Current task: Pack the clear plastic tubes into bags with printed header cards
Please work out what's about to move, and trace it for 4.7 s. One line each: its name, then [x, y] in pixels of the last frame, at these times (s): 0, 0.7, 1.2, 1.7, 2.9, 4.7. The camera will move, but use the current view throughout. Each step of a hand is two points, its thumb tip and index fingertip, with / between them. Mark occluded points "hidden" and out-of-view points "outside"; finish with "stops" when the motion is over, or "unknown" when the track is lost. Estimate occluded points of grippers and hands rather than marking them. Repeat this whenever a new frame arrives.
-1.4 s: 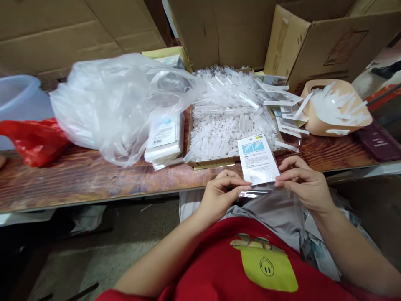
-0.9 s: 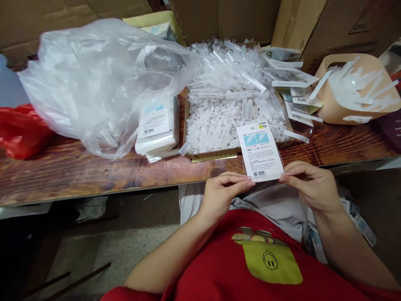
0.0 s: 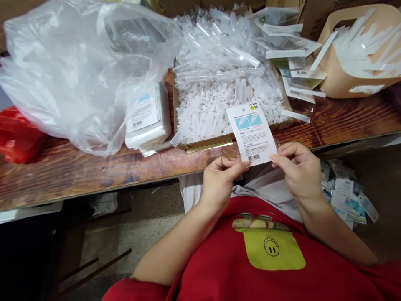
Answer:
clear bag of tubes with printed card: [252, 134] [251, 133] [249, 134] [246, 133] [309, 177] hidden
left hand: [250, 163]/[234, 169] [248, 160]/[230, 168] [247, 159]/[227, 170] [245, 160]/[224, 170] [273, 182]/[263, 169] [322, 147]/[300, 145]
right hand: [270, 155]/[278, 159] [270, 154]/[287, 152] [263, 165]/[267, 149] [258, 154]/[246, 139] [315, 183]/[312, 161] unknown

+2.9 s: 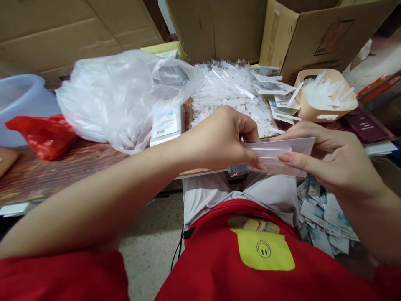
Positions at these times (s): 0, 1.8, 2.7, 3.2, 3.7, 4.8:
clear bag of tubes with printed card: [282, 127] [282, 127] [277, 129] [278, 128] [286, 115] [260, 109]
white adhesive backing strip: [281, 132] [281, 132] hidden hidden [364, 95] hidden
left hand: [258, 166]/[252, 157] [293, 149]/[279, 149] [278, 130]/[271, 129] [282, 133]/[277, 129] [277, 110]/[275, 111] [246, 90]/[245, 98]

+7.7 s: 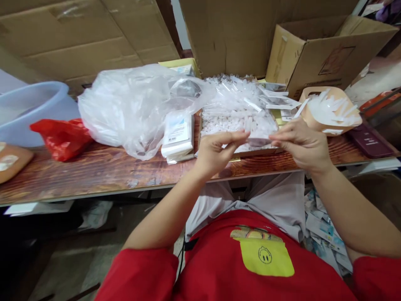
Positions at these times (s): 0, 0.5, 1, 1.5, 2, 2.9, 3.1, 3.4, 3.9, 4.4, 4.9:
clear bag of tubes with printed card: [258, 140] [256, 161] [253, 159] [252, 158] [250, 158] [259, 161] [261, 163] [264, 178] [252, 207] [291, 203] hidden
left hand: [245, 139]/[252, 134] [251, 185]/[250, 185] [249, 181]/[244, 180] [249, 180]/[243, 180] [250, 177]/[237, 185] [252, 179]/[240, 158] [251, 170]/[250, 151] [255, 152]/[246, 145] [279, 204]/[273, 200] [286, 207]/[277, 200] [274, 131]/[266, 135]
right hand: [271, 139]/[270, 137] [269, 184]/[271, 182] [267, 181]/[272, 180] [265, 176]/[272, 178] [263, 173]/[271, 178] [270, 170]/[261, 158] [265, 172]/[265, 157] [273, 186]/[270, 165] [288, 230]/[278, 228] [290, 195]/[292, 198] unknown

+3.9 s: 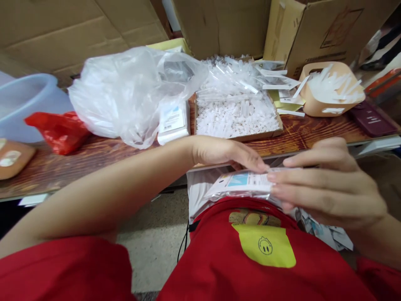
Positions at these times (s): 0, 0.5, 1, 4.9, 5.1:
clear bag of tubes with printed card: [244, 184] [285, 182] hidden hidden hidden
white adhesive backing strip: hidden hidden hidden [366, 75] [351, 96]
left hand: [271, 180]/[266, 178] [281, 186]/[272, 179] [270, 113]/[262, 117] [243, 122]/[241, 123] [239, 124]/[236, 125]
right hand: [279, 203]/[269, 201] [284, 173]/[286, 177] unknown

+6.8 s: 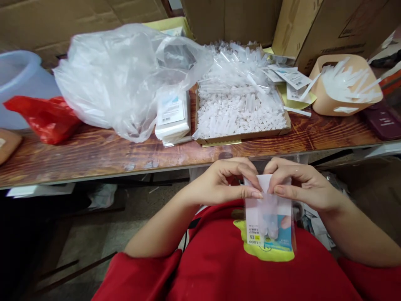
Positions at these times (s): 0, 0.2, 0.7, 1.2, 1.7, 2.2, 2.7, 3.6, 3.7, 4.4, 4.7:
clear bag of tubes with printed card: [269, 213] [270, 202] [271, 141] [262, 140] [258, 143] [255, 140] [254, 139] [244, 169] [247, 172] [300, 172] hidden
left hand: [261, 194]/[261, 192] [258, 171]/[263, 171] [262, 135]/[264, 129] [250, 161]/[251, 158] [253, 168]/[248, 166] [252, 162]/[241, 166] [255, 161]/[242, 168] [268, 178]/[267, 168] [267, 178]/[267, 162] [291, 184]/[287, 174] [292, 118]/[280, 119]
right hand: [273, 191]/[274, 197] [277, 174]/[271, 170] [294, 129]/[289, 125] [275, 159]/[275, 157] [271, 167]/[275, 165] [266, 160]/[274, 161] [262, 165]/[255, 155] [274, 166]/[262, 169] [274, 177]/[260, 178] [316, 169]/[310, 180] unknown

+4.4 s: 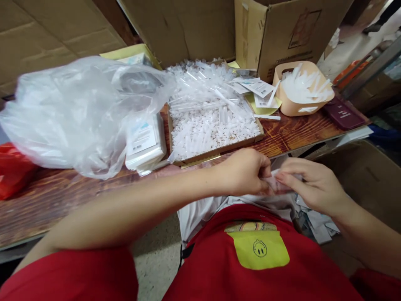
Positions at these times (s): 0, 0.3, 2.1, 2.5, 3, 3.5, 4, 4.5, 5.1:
clear bag of tubes with printed card: [266, 102] [266, 102] [253, 123] [252, 122] [256, 219] [250, 218] [251, 209] [251, 218] [273, 237]
left hand: [271, 194]/[264, 186] [260, 129]/[249, 132] [243, 115]/[241, 118] [239, 109]/[243, 119] [246, 200]/[243, 178] [233, 208]/[240, 201] [233, 187]/[244, 183] [239, 196]/[253, 188] [246, 195]/[259, 193]

